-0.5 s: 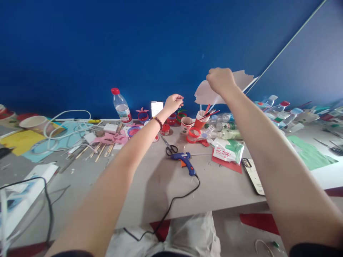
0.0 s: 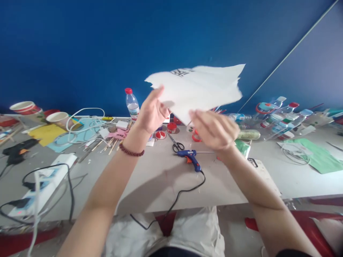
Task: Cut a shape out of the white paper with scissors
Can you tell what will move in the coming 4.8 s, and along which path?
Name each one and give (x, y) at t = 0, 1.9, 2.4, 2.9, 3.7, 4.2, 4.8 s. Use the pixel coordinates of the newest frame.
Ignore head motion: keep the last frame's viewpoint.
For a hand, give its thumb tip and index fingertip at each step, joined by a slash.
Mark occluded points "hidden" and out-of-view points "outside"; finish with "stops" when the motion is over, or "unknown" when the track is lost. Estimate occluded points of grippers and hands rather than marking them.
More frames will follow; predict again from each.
large white paper sheet: (196, 89) (201, 107) (158, 136) (77, 103) hidden hidden (124, 154)
pink and purple striped cup: (145, 130) (145, 130) (145, 130) (145, 130) (141, 128) (137, 125) hidden
left hand: (165, 81)/(179, 89) (151, 143)/(152, 142) unknown
right hand: (192, 118)/(185, 105) (244, 135)/(244, 128) (184, 165)/(185, 173) (182, 140)/(178, 138) (140, 134)/(145, 126) (142, 131)/(147, 123) (176, 147)/(179, 145)

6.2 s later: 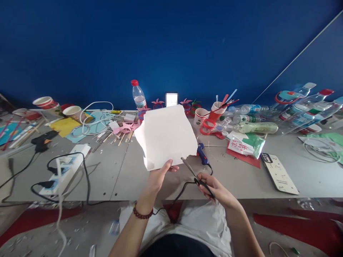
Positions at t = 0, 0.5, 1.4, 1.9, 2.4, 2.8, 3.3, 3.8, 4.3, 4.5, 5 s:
large white paper sheet: (167, 137) (169, 140) (159, 145) (161, 143) (162, 141) (164, 138) (173, 134) (175, 136) (179, 135) (181, 135) (188, 141)
black-handled scissors: (197, 179) (188, 174) (185, 178) (185, 179) (185, 176) (186, 176) (185, 176) (184, 177) (183, 178) (183, 178) (183, 180)
left hand: (172, 159)/(173, 165) (174, 165)/(178, 174) (174, 169)/(172, 169) unknown
right hand: (197, 185)/(198, 185) (188, 178)/(188, 180) (186, 178)/(179, 182) (184, 178)/(179, 181) (184, 181)/(180, 184) (184, 180)/(186, 186) (183, 182)/(186, 187) unknown

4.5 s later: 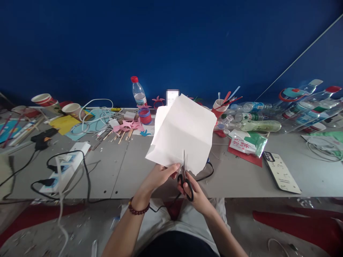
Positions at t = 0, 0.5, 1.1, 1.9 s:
large white paper sheet: (183, 133) (189, 139) (195, 136) (208, 144)
right hand: (184, 184)/(179, 181) (182, 186)/(181, 191) (183, 183)/(177, 180) (185, 185)/(180, 184)

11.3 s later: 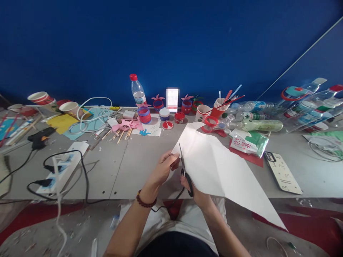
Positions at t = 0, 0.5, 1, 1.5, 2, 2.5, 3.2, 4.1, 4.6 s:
large white paper sheet: (222, 170) (215, 161) (204, 154) (211, 156) (210, 152) (205, 149) (195, 136) stops
black-handled scissors: hidden (183, 170) (181, 170) (189, 165) (189, 168) (190, 167) (185, 147) (184, 148) (181, 150)
left hand: (179, 154)/(171, 163) (176, 153)/(174, 164) (177, 151)/(173, 163) (182, 151)/(176, 161) (184, 153)/(174, 162) (188, 159)/(181, 151) (177, 140)/(174, 133) (169, 134)/(167, 134) (166, 134)/(166, 140)

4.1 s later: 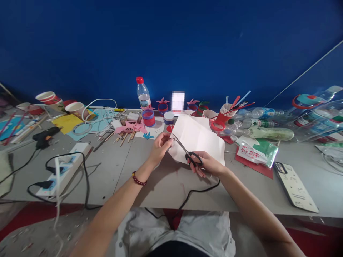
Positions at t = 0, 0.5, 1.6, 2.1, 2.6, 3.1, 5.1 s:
large white paper sheet: (197, 141) (198, 143) (203, 139) (253, 136) (243, 135) (219, 134) (218, 129)
black-handled scissors: (189, 155) (187, 157) (192, 153) (249, 166) (235, 165) (216, 161) (213, 151)
blue hot glue gun: hidden hidden hidden (204, 156) (157, 162) (129, 166) (109, 168)
left hand: (174, 140)/(172, 139) (171, 139)/(171, 145) (169, 139)/(165, 138) (204, 172)/(210, 171) unknown
right hand: (190, 155)/(189, 164) (188, 158)/(187, 166) (193, 155)/(191, 164) (256, 179)/(237, 179) (242, 176)/(226, 178) (221, 170)/(211, 172) (218, 157)/(209, 162)

